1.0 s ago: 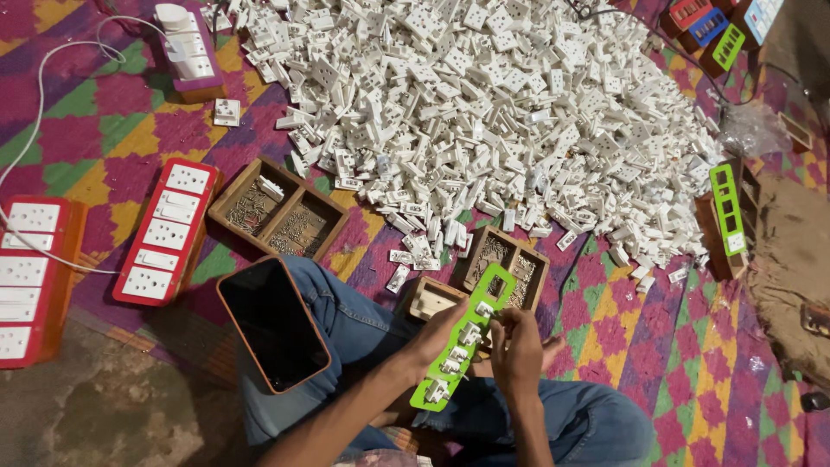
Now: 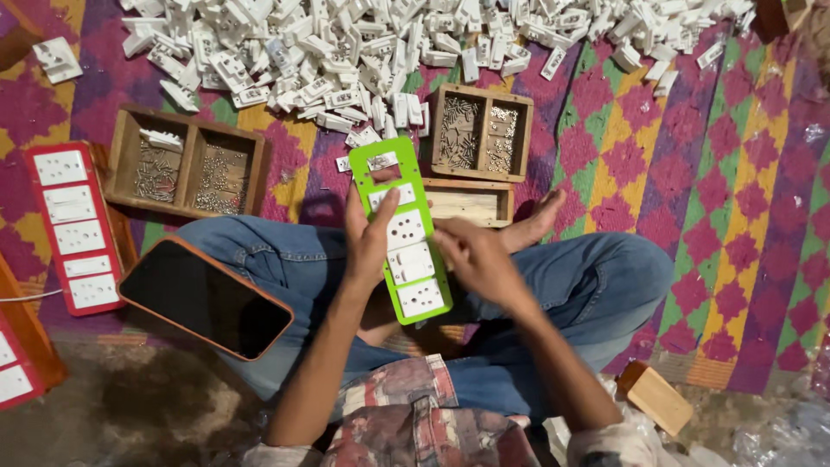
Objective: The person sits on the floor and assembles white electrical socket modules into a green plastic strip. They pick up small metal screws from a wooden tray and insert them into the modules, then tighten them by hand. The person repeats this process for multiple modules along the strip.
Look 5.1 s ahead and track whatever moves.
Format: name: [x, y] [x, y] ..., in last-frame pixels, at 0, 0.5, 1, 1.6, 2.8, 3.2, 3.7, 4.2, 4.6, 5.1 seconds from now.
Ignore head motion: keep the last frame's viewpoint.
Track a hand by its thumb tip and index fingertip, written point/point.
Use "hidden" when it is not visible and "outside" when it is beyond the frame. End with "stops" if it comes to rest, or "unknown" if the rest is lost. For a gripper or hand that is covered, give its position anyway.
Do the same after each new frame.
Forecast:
green plastic strip with white socket modules: [402, 232] [402, 260] [414, 267] [417, 267] [435, 249] [431, 268] [427, 275] [426, 276] [411, 232] [466, 222]
left hand: [396, 193]/[390, 176] [393, 219]/[386, 205] [404, 222]/[398, 211] [412, 221]/[403, 207] [437, 220]/[429, 205] [436, 236]/[426, 219] [429, 241]/[422, 224] [429, 242]/[423, 226] [389, 195]/[367, 173] [452, 235]/[454, 192]
right hand: [440, 241]/[433, 227] [456, 169]/[460, 163] [466, 160]/[473, 156] [464, 221]/[462, 214] [457, 221]/[457, 217] [447, 238]/[458, 228] [443, 241]/[459, 230] [439, 238]/[458, 231] [437, 233]/[431, 222] [493, 216]/[483, 205]

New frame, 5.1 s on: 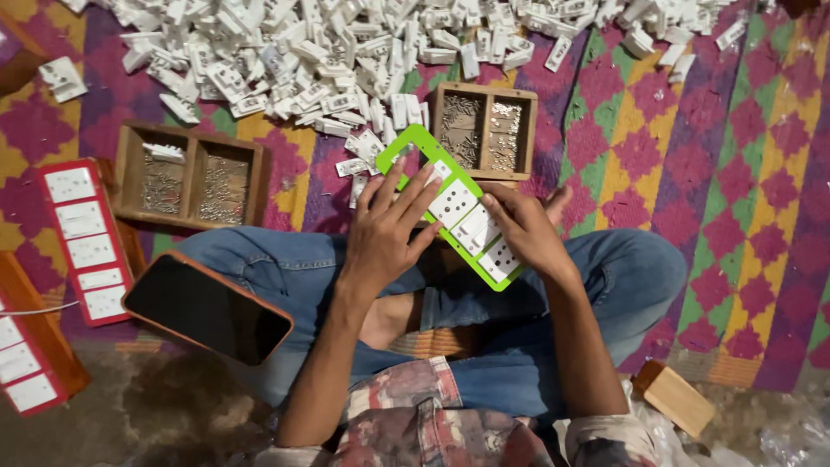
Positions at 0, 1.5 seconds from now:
green plastic strip with white socket modules: [455, 208] [373, 129]
left hand: [440, 221]/[438, 177] [352, 194]/[403, 177]
right hand: [483, 199]/[474, 188] [523, 132]/[521, 119]

